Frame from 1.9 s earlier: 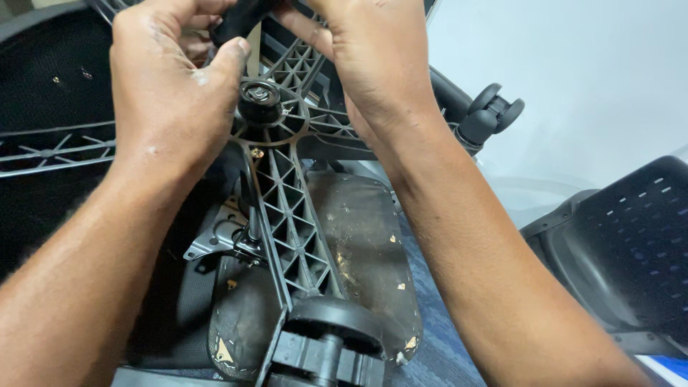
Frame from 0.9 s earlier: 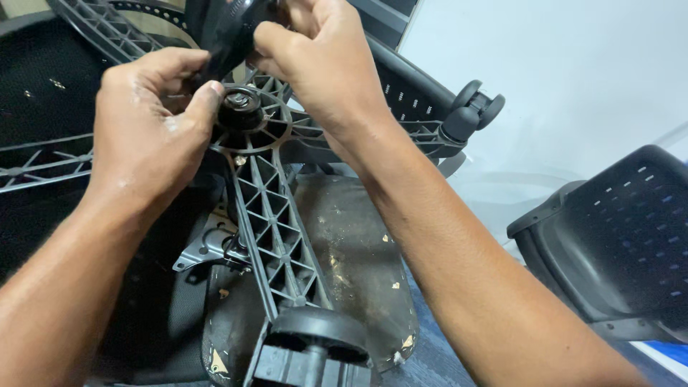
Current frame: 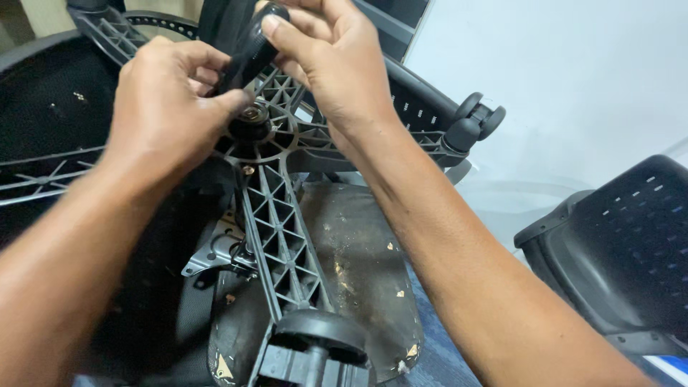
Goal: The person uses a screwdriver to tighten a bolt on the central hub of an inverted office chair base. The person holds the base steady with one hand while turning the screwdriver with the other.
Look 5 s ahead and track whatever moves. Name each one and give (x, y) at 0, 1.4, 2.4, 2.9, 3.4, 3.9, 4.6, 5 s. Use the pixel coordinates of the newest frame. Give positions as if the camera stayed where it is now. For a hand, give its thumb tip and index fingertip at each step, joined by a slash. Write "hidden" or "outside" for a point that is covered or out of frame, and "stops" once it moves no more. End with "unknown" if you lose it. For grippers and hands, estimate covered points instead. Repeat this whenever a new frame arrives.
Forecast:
left hand: (244, 101)/(228, 71) (230, 96)/(221, 76) (226, 100)/(227, 79) (222, 92)/(199, 81) (231, 102)/(222, 83) (228, 96)/(220, 84) (237, 99)/(207, 67) (222, 94)/(221, 76)
right hand: (270, 23)/outside (259, 26)/(261, 21) (262, 33)/(269, 32) (262, 31)/(268, 32) (264, 32)/(267, 25) (263, 28)/(265, 23) (243, 32)/(248, 30) (255, 41)/(264, 34)

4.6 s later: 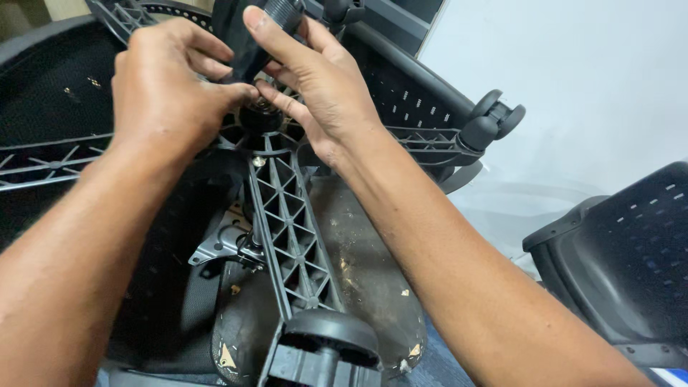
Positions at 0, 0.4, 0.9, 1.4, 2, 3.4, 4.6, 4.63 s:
black-handled screwdriver: (261, 39) (269, 43) (271, 45) (271, 48) (266, 42) stops
left hand: (250, 95)/(222, 62) (236, 90)/(234, 72) (242, 102)/(239, 85) (254, 107)/(236, 81) (243, 97)/(216, 87) (240, 100)/(231, 60) (236, 91)/(219, 73) (234, 90)/(217, 74)
right hand: (260, 29)/(264, 27) (272, 38)/(280, 31) (278, 40)/(284, 34) (276, 35)/(276, 35) (277, 30)/(278, 28) (278, 44)/(283, 38) (273, 34)/(277, 25) (271, 34)/(275, 25)

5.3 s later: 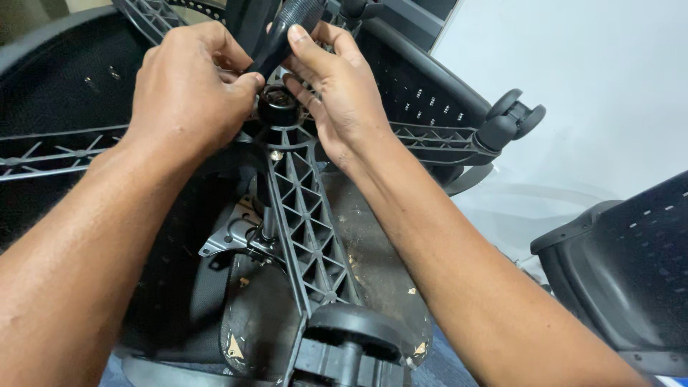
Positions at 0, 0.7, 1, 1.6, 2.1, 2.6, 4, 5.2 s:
black-handled screwdriver: (284, 35) (285, 37) (283, 43) (282, 46) (283, 45) (261, 34) (252, 47) (268, 64)
left hand: (254, 86)/(240, 80) (258, 89)/(249, 71) (267, 99)/(236, 72) (264, 97)/(244, 75) (264, 97)/(245, 68) (251, 88)/(226, 67) (233, 73)/(230, 64) (267, 99)/(256, 72)
right hand: (294, 31)/(297, 29) (292, 37)/(291, 33) (290, 24)/(289, 32) (293, 18)/(291, 29) (298, 18)/(294, 31) (290, 7)/(289, 10) (280, 33)/(279, 34) (286, 36)/(290, 28)

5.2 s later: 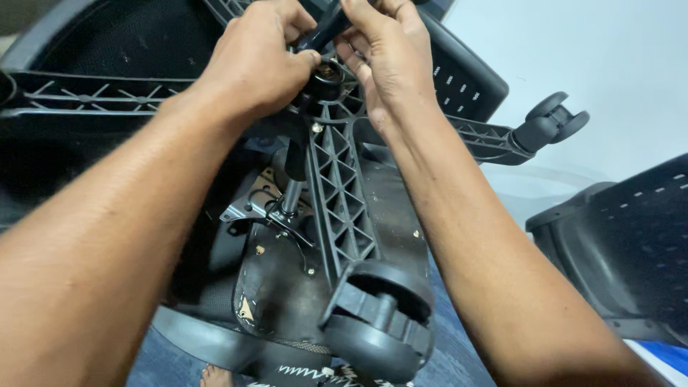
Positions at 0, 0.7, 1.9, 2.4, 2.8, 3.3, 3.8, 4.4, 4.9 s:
black-handled screwdriver: (326, 28) (349, 18) (333, 13) (337, 9) (332, 17) (335, 16) (344, 11) stops
left hand: (319, 63)/(311, 35) (321, 65)/(315, 45) (303, 67)/(288, 42) (299, 50)/(282, 41) (311, 71)/(291, 41) (313, 66)/(291, 33) (311, 59)/(294, 43) (309, 62)/(297, 44) (312, 61)/(290, 41)
right hand: outside (379, 5)/(365, 1) outside/(330, 1) (347, 8)/(338, 4) outside outside (368, 3)/outside (361, 19)/(360, 3) (371, 4)/outside

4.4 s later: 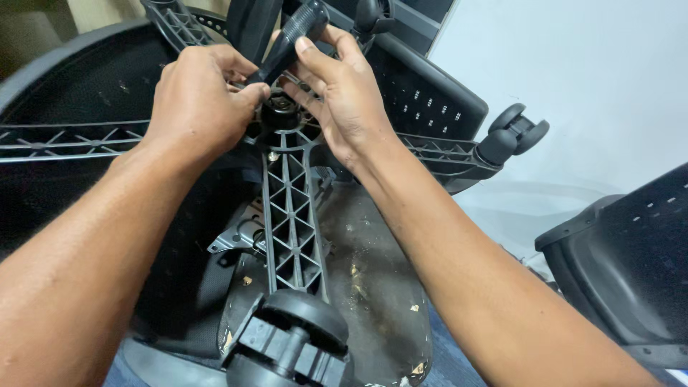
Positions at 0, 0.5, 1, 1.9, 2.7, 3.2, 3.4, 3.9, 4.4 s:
left hand: (264, 90)/(253, 76) (265, 88)/(244, 73) (276, 99)/(245, 78) (258, 79)/(244, 73) (258, 91)/(251, 71) (251, 79)/(252, 67) (257, 86)/(239, 68) (252, 87)/(251, 73) (261, 90)/(241, 74)
right hand: (300, 43)/(303, 30) (309, 29)/(311, 22) (292, 18)/(293, 27) (315, 24)/(311, 26) (303, 31)/(301, 25) (306, 29)/(305, 23) (294, 20)/(292, 20) (302, 30)/(308, 26) (300, 43)/(306, 34)

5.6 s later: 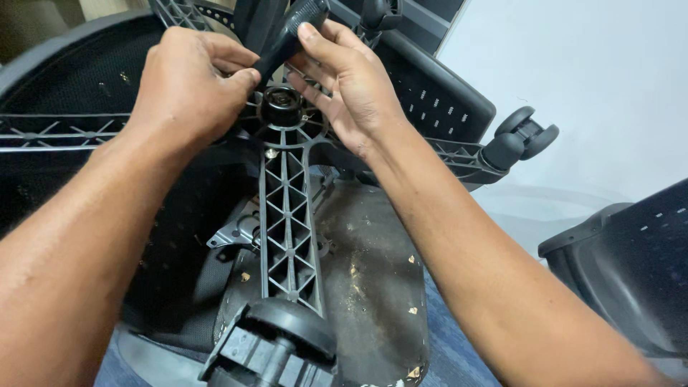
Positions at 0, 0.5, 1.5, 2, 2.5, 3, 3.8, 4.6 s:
left hand: (254, 79)/(254, 61) (277, 101)/(253, 60) (267, 93)/(246, 65) (261, 91)/(252, 75) (264, 82)/(249, 71) (275, 95)/(251, 81) (266, 91)/(254, 80) (262, 82)/(253, 77)
right hand: (308, 31)/(297, 27) (299, 26)/(304, 29) (322, 28)/(319, 3) (325, 25)/(314, 22) (314, 28)/(307, 29) (308, 23)/(310, 32) stops

